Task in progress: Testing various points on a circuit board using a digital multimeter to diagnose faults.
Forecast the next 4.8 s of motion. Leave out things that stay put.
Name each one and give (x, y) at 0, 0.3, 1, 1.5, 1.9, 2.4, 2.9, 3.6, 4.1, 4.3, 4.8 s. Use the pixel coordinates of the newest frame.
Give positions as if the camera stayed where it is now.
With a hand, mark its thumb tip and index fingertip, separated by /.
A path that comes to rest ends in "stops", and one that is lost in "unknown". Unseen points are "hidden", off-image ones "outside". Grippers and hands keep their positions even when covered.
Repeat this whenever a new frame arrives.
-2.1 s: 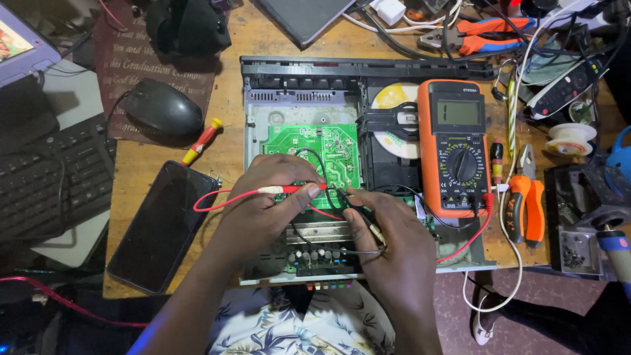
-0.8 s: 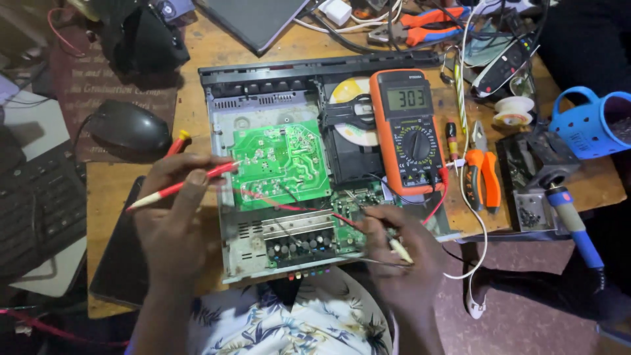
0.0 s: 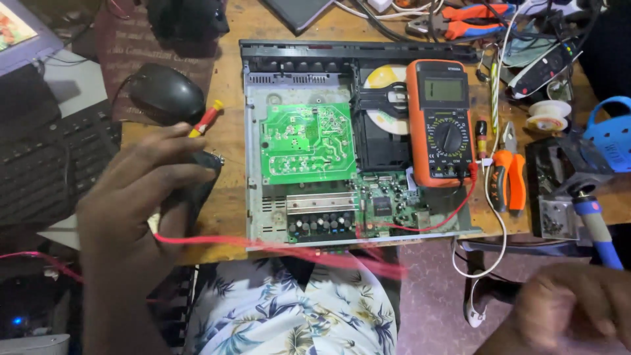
green and yellow circuit board: (309, 143) (309, 143) (307, 143) (335, 141) (352, 144) (338, 165) (341, 172) (337, 173) (344, 180) stops
red multimeter probe: (156, 217) (245, 195) (246, 177) (345, 240) (245, 180) (267, 191) (245, 194) (259, 202) (315, 156) (324, 151) (342, 140)
black multimeter probe: (455, 233) (468, 237) (370, 176) (411, 172) (429, 169) (418, 167) (411, 164) (415, 175) (426, 161) (428, 142) (387, 118)
left hand: (179, 203)/(212, 183) (258, 180)/(263, 159) (267, 161)/(274, 147) (351, 232)/(384, 212) (267, 166)/(285, 153) (303, 183)/(288, 145) (289, 195)/(291, 189) (287, 186)/(291, 180) (340, 157)/(365, 156) (349, 143)/(373, 126) (351, 133)/(356, 131)
right hand: (626, 298)/(596, 294) (445, 214)/(430, 204) (352, 165)/(350, 146) (385, 156)/(376, 152) (400, 163)/(404, 144) (396, 158)/(397, 133) (381, 165)/(397, 131) (404, 156)/(404, 135) (409, 151)/(402, 140) (405, 136)/(399, 127) (376, 132)/(374, 129)

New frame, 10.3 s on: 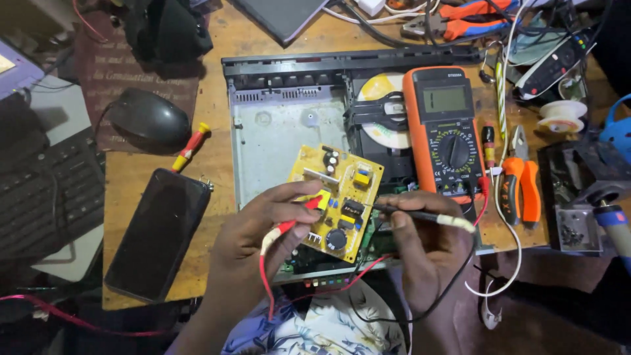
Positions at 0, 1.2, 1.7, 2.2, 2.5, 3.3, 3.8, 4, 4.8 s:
red multimeter probe: (294, 217) (328, 211) (328, 210) (326, 207) (337, 198) (348, 192) (349, 193) (348, 193) (442, 241)
black multimeter probe: (429, 216) (396, 204) (396, 202) (415, 207) (412, 208) (413, 206) (412, 206) (412, 207) (449, 259)
left hand: (305, 225)/(316, 217) (337, 205)/(343, 201) (336, 205)/(344, 200) (344, 208)/(350, 198) (354, 205)/(354, 198) (359, 197)/(360, 195) (361, 198)/(360, 198) (359, 199)/(359, 197) (405, 263)/(412, 224)
right hand: (398, 210)/(402, 205) (380, 200)/(376, 194) (380, 200)/(378, 191) (402, 201)/(396, 198) (399, 201)/(395, 198) (400, 199)/(398, 198) (399, 200)/(396, 200) (399, 201)/(396, 201) (425, 242)/(411, 219)

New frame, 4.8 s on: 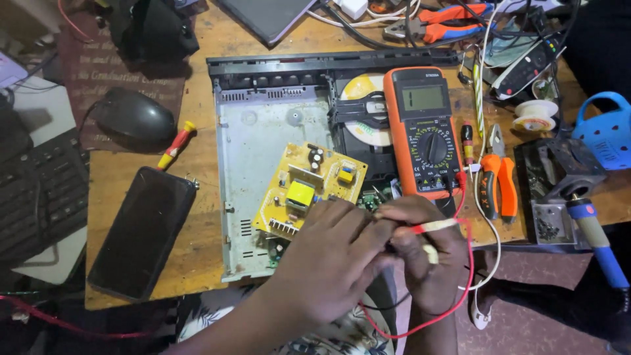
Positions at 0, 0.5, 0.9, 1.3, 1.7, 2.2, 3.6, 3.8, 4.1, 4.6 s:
green and yellow circuit board: (311, 195) (314, 190) (282, 176) (317, 180) (334, 206) (332, 198) stops
red multimeter probe: (419, 229) (425, 210) (423, 204) (412, 200) (404, 201) (363, 258) (270, 234) (271, 233) (271, 232) (271, 226)
black multimeter probe: (426, 247) (427, 218) (435, 217) (420, 214) (407, 217) (376, 272) (380, 229) (381, 227) (382, 225) (391, 220)
left hand: (385, 251)/(392, 214) (350, 207)/(341, 198) (262, 163)/(272, 157) (272, 178)/(280, 164) (293, 209)/(307, 211) (320, 251)/(328, 234) (304, 219)/(304, 228) (306, 220)/(306, 229) (307, 220)/(307, 228) (308, 217)/(309, 222)
right hand: (404, 230)/(391, 210) (406, 205)/(415, 198) (421, 204)/(419, 191) (399, 199)/(396, 183) (388, 197)/(390, 187) (334, 261)/(338, 243) (358, 220)/(363, 219) (359, 216)/(365, 216) (359, 213)/(370, 211) (366, 214)/(377, 203)

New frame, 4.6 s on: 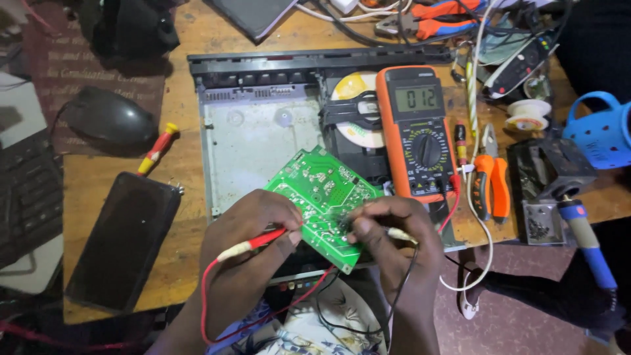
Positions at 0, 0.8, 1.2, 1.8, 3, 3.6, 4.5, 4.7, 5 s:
red multimeter probe: (256, 242) (268, 249) (269, 248) (269, 248) (257, 245) (278, 251) (284, 255) stops
black multimeter probe: (383, 230) (376, 228) (379, 228) (376, 226) (404, 218) (372, 214) stops
left hand: (295, 230)/(297, 235) (300, 228)/(304, 236) (302, 228)/(306, 235) (301, 229)/(303, 236) (299, 228)/(300, 232) (310, 237)/(306, 236) (310, 238)/(312, 241) stops
right hand: (356, 224)/(367, 213) (358, 215)/(371, 207) (359, 215)/(378, 208) (364, 214)/(383, 208) (391, 211)/(382, 194) (364, 208)/(360, 188) (363, 198)/(363, 193) stops

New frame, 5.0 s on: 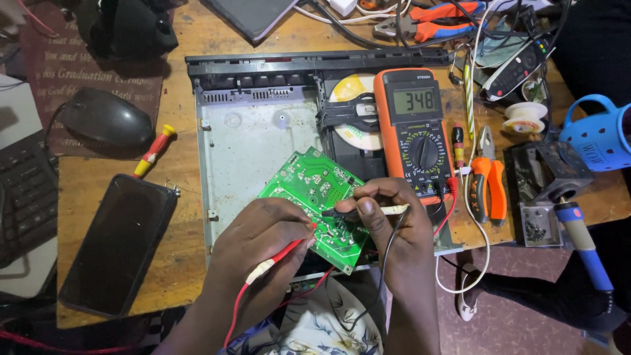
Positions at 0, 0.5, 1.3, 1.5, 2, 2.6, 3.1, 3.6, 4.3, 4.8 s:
red multimeter probe: (280, 255) (280, 255) (277, 253) (267, 246) (283, 232) (285, 232) (287, 228) (288, 232) (214, 259) (210, 211)
black multimeter probe: (370, 211) (369, 211) (372, 211) (394, 212) (389, 213) (387, 211) (388, 212) (386, 211) (383, 246) (363, 216)
left hand: (311, 236)/(311, 241) (309, 237)/(313, 240) (310, 237)/(313, 237) (305, 227)/(308, 232) (314, 217)/(315, 226) (314, 220)/(314, 225) (314, 217)/(315, 217) (315, 218)/(316, 222) (241, 217)/(255, 195) (248, 189)/(270, 168)
right hand: (362, 199)/(360, 194) (363, 200)/(361, 193) (369, 200)/(365, 192) (391, 197)/(390, 190) (389, 197)/(387, 188) (384, 195)/(385, 186) (389, 193)/(387, 186) (381, 193)/(385, 189) (378, 216)/(364, 191) (363, 199)/(348, 181)

